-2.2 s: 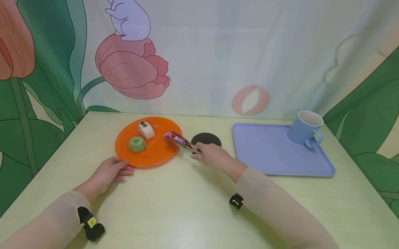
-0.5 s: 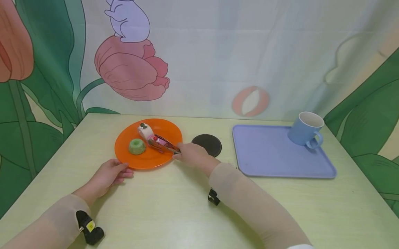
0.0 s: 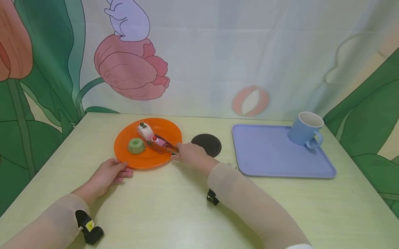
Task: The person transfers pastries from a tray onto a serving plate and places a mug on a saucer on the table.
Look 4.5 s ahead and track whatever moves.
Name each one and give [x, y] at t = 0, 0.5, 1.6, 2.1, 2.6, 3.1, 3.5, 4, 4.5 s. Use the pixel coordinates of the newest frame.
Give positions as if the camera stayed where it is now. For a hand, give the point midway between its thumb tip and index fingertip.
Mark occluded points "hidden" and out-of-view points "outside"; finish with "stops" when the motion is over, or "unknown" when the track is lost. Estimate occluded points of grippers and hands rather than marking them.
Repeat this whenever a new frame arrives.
metal tongs with black grips: [175, 151] [176, 152] [184, 153] [195, 155] [206, 156] [215, 156] [221, 155] [233, 155] [248, 158]
right hand: [177, 155] [179, 155] [186, 155] [195, 156] [204, 156] [212, 154] [218, 153] [228, 158] [241, 155]

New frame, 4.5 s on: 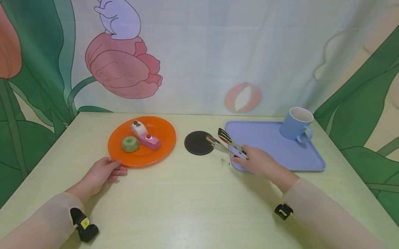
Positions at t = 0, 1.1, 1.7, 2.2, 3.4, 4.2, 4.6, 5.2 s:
metal tongs with black grips: [241, 154] [265, 158] [278, 161] [286, 165] [297, 168] [307, 170] [310, 171] [317, 173]
right hand: [234, 151] [253, 155] [265, 157] [272, 160] [284, 161] [293, 164] [297, 164] [301, 166]

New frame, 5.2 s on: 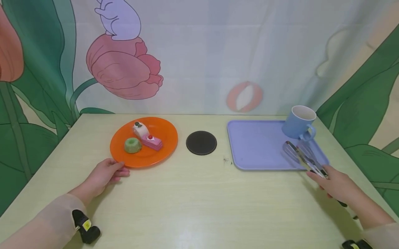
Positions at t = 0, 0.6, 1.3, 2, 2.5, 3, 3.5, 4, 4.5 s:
metal tongs with black grips: [320, 172] [327, 174] [327, 176] [326, 179] [326, 182] stops
left hand: [130, 160] [130, 160] [130, 160] [131, 160] [130, 160] [131, 159] [132, 165] [148, 169] [167, 169]
right hand: [304, 165] [311, 170] [313, 173] [314, 176] [314, 175] [315, 175] [316, 176] [316, 172] [315, 167]

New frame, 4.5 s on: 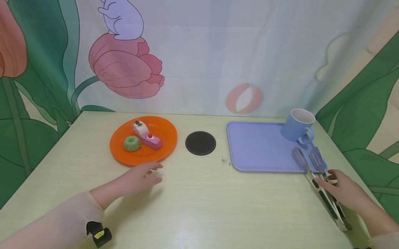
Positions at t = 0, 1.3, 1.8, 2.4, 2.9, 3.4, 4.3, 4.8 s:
light blue mug: [298, 126] [298, 126] [298, 126] [298, 126] [298, 126] [298, 125] [295, 123] [295, 118]
left hand: [166, 168] [194, 167] [197, 165] unknown
right hand: [313, 170] [314, 161] [314, 150] [306, 134] [306, 131] [299, 130] [297, 132] [296, 129]

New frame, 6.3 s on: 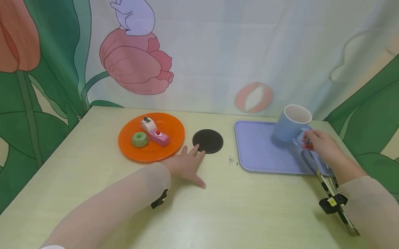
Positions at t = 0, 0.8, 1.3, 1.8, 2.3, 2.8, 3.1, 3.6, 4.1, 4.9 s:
light blue mug: [292, 124] [284, 128] [278, 131] [271, 132] [266, 132] [261, 133] [259, 133] [258, 132] [255, 132] [249, 132]
right hand: [296, 134] [289, 137] [283, 139] [277, 140] [272, 140] [268, 140] [267, 139] [265, 139] [264, 139] [258, 138]

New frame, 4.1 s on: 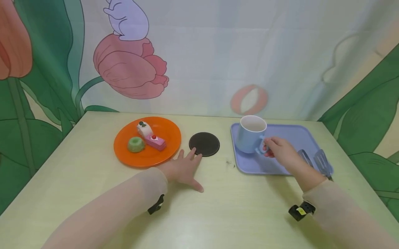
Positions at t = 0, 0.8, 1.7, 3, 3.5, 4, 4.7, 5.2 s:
light blue mug: [251, 134] [244, 134] [236, 135] [229, 135] [226, 135] [223, 135] [219, 136] [216, 135]
right hand: [259, 141] [253, 140] [246, 141] [238, 141] [235, 141] [232, 141] [228, 141] [225, 141]

